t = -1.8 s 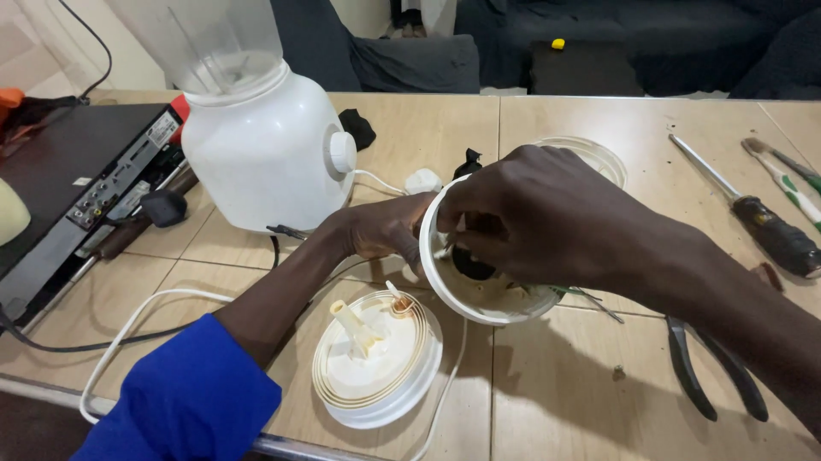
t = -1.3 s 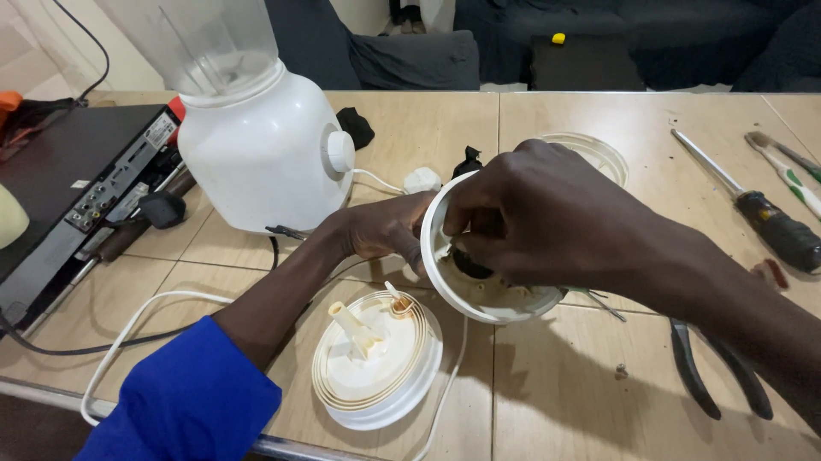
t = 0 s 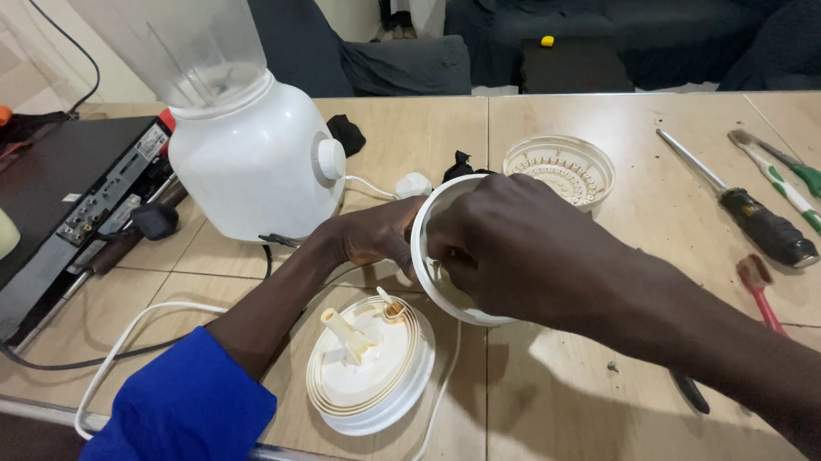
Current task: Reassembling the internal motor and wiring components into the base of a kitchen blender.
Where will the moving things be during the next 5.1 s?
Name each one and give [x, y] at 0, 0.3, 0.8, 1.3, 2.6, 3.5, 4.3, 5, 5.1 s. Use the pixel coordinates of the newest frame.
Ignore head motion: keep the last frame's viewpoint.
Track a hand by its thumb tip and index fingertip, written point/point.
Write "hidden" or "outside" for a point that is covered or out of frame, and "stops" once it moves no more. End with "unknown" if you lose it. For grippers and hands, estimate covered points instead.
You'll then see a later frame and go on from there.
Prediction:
slotted metal strip element: hidden hidden hidden hidden [556, 322] [573, 292] [593, 306] [573, 297] [573, 292]
left hand: [424, 283]/[484, 221] [427, 280]/[492, 217] [430, 281]/[485, 220] [428, 281]/[482, 220] [443, 281]/[495, 230] [439, 274]/[489, 230] [445, 272]/[495, 228] [469, 262]/[515, 212] [457, 267]/[503, 212]
right hand: [458, 256]/[487, 277] [466, 252]/[459, 272] [465, 258]/[453, 260] [465, 259]/[449, 258] [454, 262]/[456, 261] [516, 231]/[516, 227] [463, 260]/[471, 258] [486, 255]/[491, 250] [460, 263]/[474, 257]

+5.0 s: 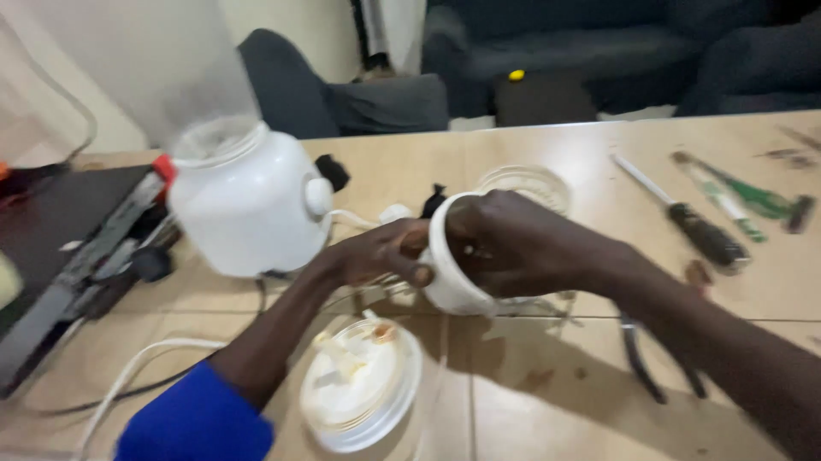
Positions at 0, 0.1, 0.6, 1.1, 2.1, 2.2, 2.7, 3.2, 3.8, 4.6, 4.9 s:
white round plastic housing: [464, 259] [463, 257] [477, 265] [469, 250] [446, 263] [446, 266] [448, 272] [448, 276] [443, 258] [462, 250] [476, 247]
slotted metal strip element: [539, 305] [538, 300] [532, 274] [525, 241] [483, 244] [481, 253] [479, 279] [482, 282] [485, 218] [518, 196] [546, 167]
left hand: [448, 281]/[486, 234] [438, 286]/[476, 234] [443, 320]/[480, 243] [442, 309]/[470, 209] [390, 287]/[452, 258] [389, 286]/[450, 255] [387, 287]/[451, 259] [387, 297]/[447, 255] [402, 297]/[442, 206] [416, 291]/[453, 221] [419, 288]/[440, 215]
right hand: [462, 273]/[466, 268] [440, 282]/[451, 276] [447, 284]/[475, 277] [472, 211]/[481, 214] [468, 197]/[459, 189] [458, 213]/[448, 209] [446, 242]/[434, 237] [447, 235]/[442, 235] [480, 152]/[471, 154] [555, 142]/[515, 109] [582, 120]/[547, 71]

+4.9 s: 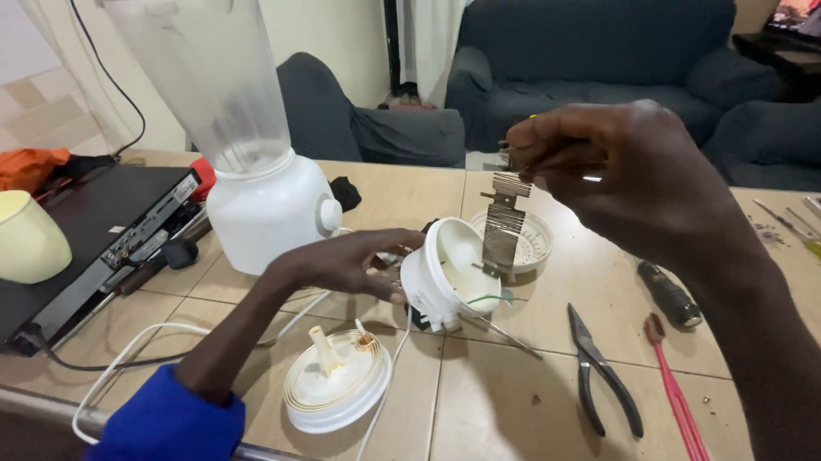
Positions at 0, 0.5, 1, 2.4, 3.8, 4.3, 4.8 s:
white round plastic housing: [449, 271] [453, 280] [453, 280] [453, 280] [459, 257] [448, 261] [446, 255]
slotted metal strip element: [505, 215] [507, 191] [495, 189] [478, 206] [511, 223] [551, 253] [530, 288]
left hand: [401, 301]/[430, 242] [513, 222]/[501, 166] [473, 197]/[474, 203] [454, 197]/[455, 198] [424, 312]/[445, 226] [418, 321]/[438, 227] [427, 317]/[442, 230]
right hand: [535, 183]/[511, 143] [520, 181]/[520, 143] [544, 191]/[538, 179] [519, 201]/[522, 223] [538, 211]/[534, 203] [565, 199]/[563, 194] [530, 231]/[526, 226]

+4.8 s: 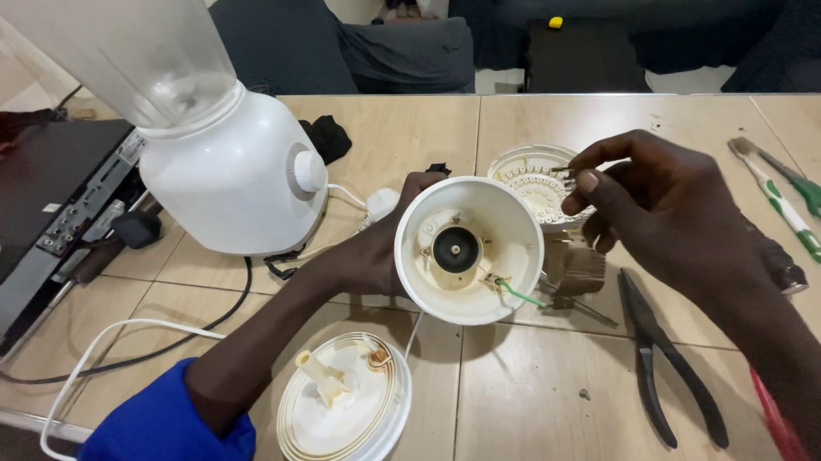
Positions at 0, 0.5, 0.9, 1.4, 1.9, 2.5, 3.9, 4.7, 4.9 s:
white round plastic housing: [468, 251] [463, 246] [463, 246] [464, 246] [464, 249] [461, 249] [458, 235] stops
slotted metal strip element: [575, 256] [560, 256] [561, 258] [558, 262] [569, 204] [522, 239] [503, 240] [499, 237] [495, 234]
right hand: [581, 181]/[575, 173] [584, 186]/[573, 172] [629, 180]/[640, 181] [569, 211]/[577, 246] [582, 189]/[582, 189] [525, 198]/[502, 190] [460, 199]/[469, 193] [464, 203]/[469, 199] [470, 203]/[467, 198]

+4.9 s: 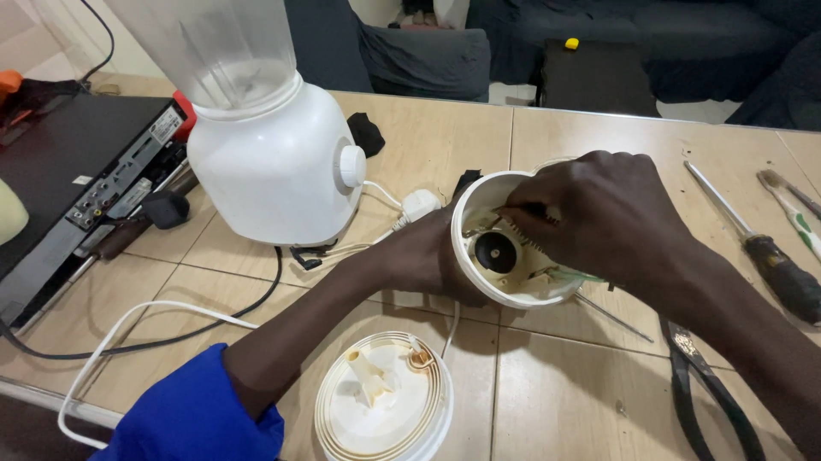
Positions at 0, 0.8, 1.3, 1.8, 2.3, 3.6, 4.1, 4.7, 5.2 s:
white round plastic housing: [513, 241] [517, 238] [514, 237] [515, 238] [518, 239] [540, 255] [540, 257] [535, 260] [532, 256]
slotted metal strip element: [536, 246] [530, 245] [529, 247] [530, 247] [519, 237] hidden hidden [575, 294] hidden
left hand: [489, 305]/[510, 201] [491, 300]/[514, 213] [493, 298]/[511, 217] [493, 303]/[508, 191] [495, 299]/[518, 195] [533, 315]/[559, 208] [524, 312]/[550, 225] [516, 325]/[553, 215] [508, 315]/[533, 209]
right hand: [516, 213]/[511, 208] [512, 214]/[511, 205] [508, 216]/[502, 210] [514, 219]/[503, 206] [513, 221]/[505, 210] [534, 235]/[540, 237] [530, 235]/[540, 229] [521, 232]/[529, 243] [519, 229]/[548, 238]

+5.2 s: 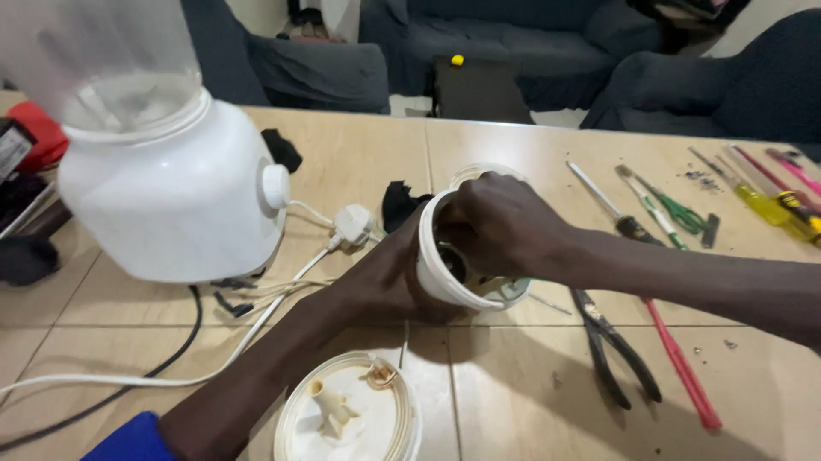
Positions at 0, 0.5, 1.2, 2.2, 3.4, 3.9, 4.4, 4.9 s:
white round plastic housing: [470, 254] [471, 253] [472, 259] [473, 260] [488, 268] stops
slotted metal strip element: hidden hidden [491, 271] hidden [513, 259] [491, 233] [491, 239] [487, 247]
left hand: [457, 311]/[463, 211] [456, 312]/[468, 208] [451, 319]/[472, 221] [447, 322]/[461, 239] [475, 334]/[486, 219] [489, 332]/[488, 214] [498, 334]/[496, 217] [483, 331]/[485, 213]
right hand: [449, 230]/[475, 236] [458, 243]/[469, 234] [484, 241]/[463, 247] [466, 245]/[465, 232] [536, 229]/[514, 222] [522, 236]/[518, 232] [513, 234]/[497, 225] [513, 239]/[501, 234]

